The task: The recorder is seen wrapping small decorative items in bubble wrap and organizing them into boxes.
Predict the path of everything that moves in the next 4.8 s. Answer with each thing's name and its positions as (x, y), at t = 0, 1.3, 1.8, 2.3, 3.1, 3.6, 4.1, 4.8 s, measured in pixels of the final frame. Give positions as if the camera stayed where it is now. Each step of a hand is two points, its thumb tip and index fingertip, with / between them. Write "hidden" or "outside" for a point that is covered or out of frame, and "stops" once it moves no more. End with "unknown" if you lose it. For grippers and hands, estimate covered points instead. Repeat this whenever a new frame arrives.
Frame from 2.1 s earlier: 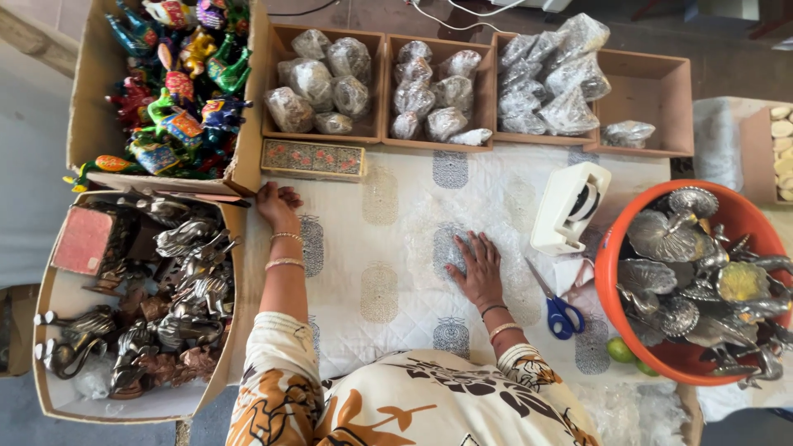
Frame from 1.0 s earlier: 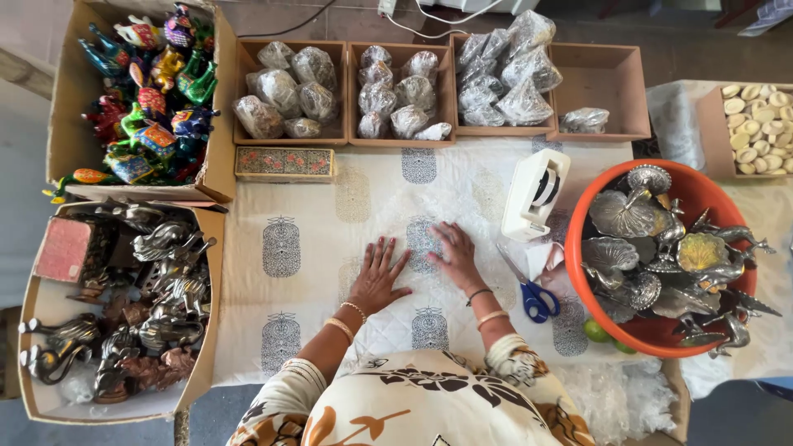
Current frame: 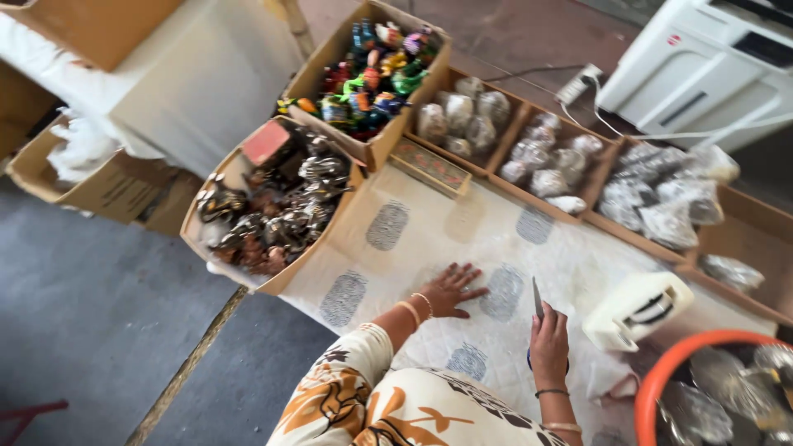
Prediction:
metal animal figurine: (233, 242) hidden hidden (211, 240) (191, 223) (161, 217) (211, 233) (472, 281)
left hand: (470, 317)/(488, 286) (270, 241)/(254, 220) (259, 237)/(253, 229) (237, 239)/(227, 225) (183, 220)/(181, 215) (124, 232)/(140, 220) (191, 217)/(220, 223) (465, 261)/(468, 264)
right hand: (537, 317)/(547, 302) (469, 364)/(472, 354) (471, 363)/(473, 354) (470, 361)/(472, 352) (467, 365)/(470, 355) (469, 364)/(473, 357) (457, 357)/(462, 351) (492, 366)/(496, 357)

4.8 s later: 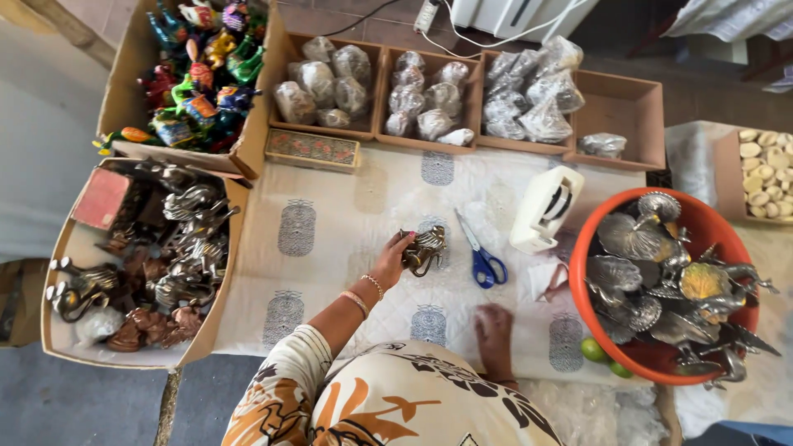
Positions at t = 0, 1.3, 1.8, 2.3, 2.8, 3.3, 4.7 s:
metal animal figurine: (424, 250) (424, 252) (431, 248) (437, 241) (438, 249) stops
small white cloth: (546, 280) (429, 217) (464, 242) (440, 237) (449, 253) (458, 244) (464, 258)
left hand: (410, 234)/(414, 234) (432, 268)/(414, 229) (431, 268)/(418, 233) (416, 240)/(415, 239) (419, 242)/(417, 246) (420, 240)/(424, 242) (412, 241)/(420, 240)
right hand: (475, 317)/(475, 308) (425, 247)/(425, 233) (448, 279)/(449, 258) (426, 269)/(423, 251) (454, 285)/(442, 271) (446, 262)/(461, 233) (445, 264)/(441, 269)

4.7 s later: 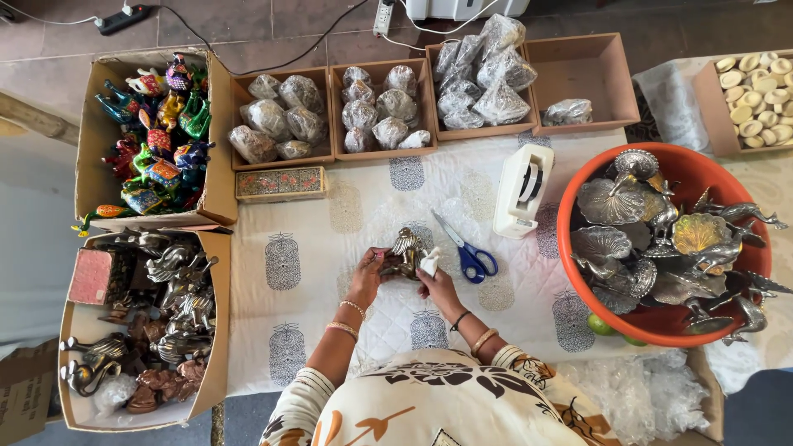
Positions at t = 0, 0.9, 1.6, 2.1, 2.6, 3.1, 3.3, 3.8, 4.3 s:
blue-handled scissors: (467, 250) (467, 250) (467, 250) (467, 250) (464, 252) (485, 264) (514, 273) (526, 287) (526, 287)
small white cloth: (430, 263) (414, 251) (425, 253) (552, 255) (544, 273) stops
left hand: (381, 252)/(389, 250) (386, 258)/(391, 254) (388, 261)/(391, 255) (389, 264)/(393, 257) (389, 260)/(390, 255) (388, 259)/(389, 254) (388, 258)/(390, 254) (396, 259)/(389, 256) (387, 251)/(388, 255)
right hand: (418, 269)/(418, 275) (409, 273)/(400, 261) (427, 262)/(419, 246) (532, 286)/(547, 263) (469, 270)/(474, 254) (482, 277)/(493, 257) (503, 285)/(522, 268) (474, 266)/(476, 257) (433, 285)/(432, 250)

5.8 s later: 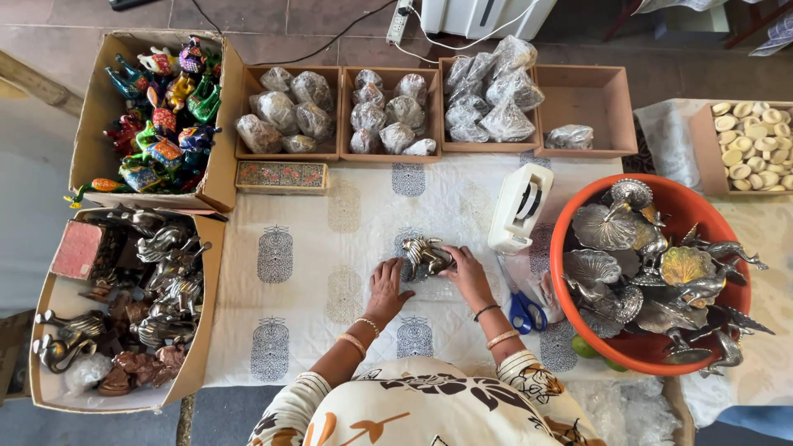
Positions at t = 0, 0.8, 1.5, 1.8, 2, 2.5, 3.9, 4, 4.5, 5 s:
left hand: (412, 294)/(400, 256) (408, 298)/(403, 272) (402, 228)/(383, 198) (417, 224)/(411, 221) (419, 252)/(423, 247) (415, 277)/(428, 256) stops
right hand: (439, 273)/(445, 247) (439, 278)/(449, 255) (428, 275)/(433, 247) (427, 275)/(433, 248) (427, 274)/(438, 251) (453, 227)/(462, 213) (442, 244)/(443, 235) (444, 250)/(441, 243) (448, 263)/(439, 252) (446, 248)/(437, 238)

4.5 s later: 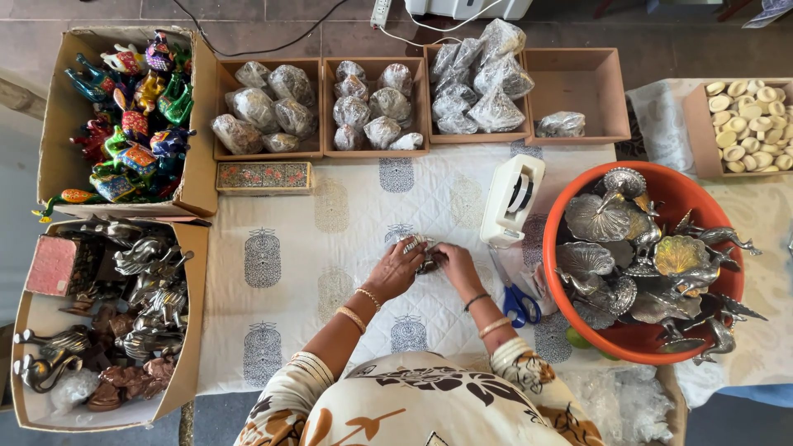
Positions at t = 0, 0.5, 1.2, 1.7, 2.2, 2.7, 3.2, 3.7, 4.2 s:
left hand: (410, 272)/(421, 259) (410, 273)/(422, 259) (400, 289)/(414, 273) (388, 258)/(384, 258) (422, 287)/(427, 274) (407, 260)/(412, 244) (409, 262)/(414, 255) (418, 268)/(422, 264) (419, 260)/(425, 252)
right hand: (442, 258)/(433, 248) (440, 243)/(430, 233) (423, 266)/(408, 250) (429, 271)/(407, 255) (430, 265)/(414, 246) (432, 270)/(422, 263) (431, 272)/(425, 265) (433, 272)/(429, 260) (422, 279)/(430, 260)

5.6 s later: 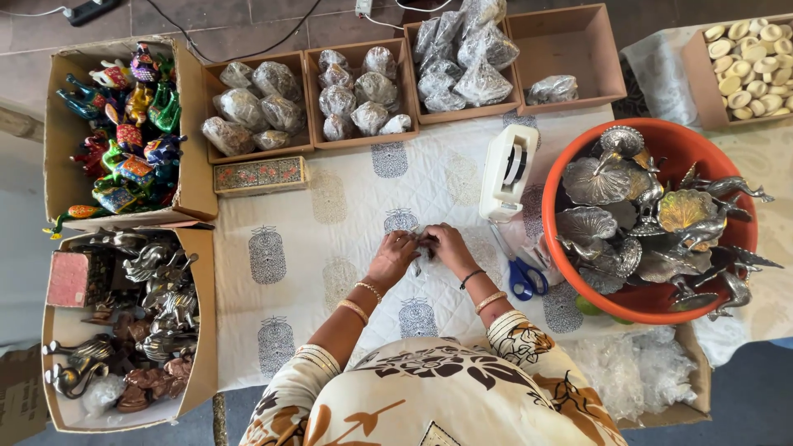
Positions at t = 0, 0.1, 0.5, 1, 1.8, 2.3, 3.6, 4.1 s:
right hand: (424, 241)/(423, 237) (423, 240)/(423, 238) (429, 238)/(423, 233) (431, 278)/(432, 272) (428, 272)/(431, 260) (426, 255)/(430, 239) (427, 237)/(424, 227) (432, 232)/(438, 206)

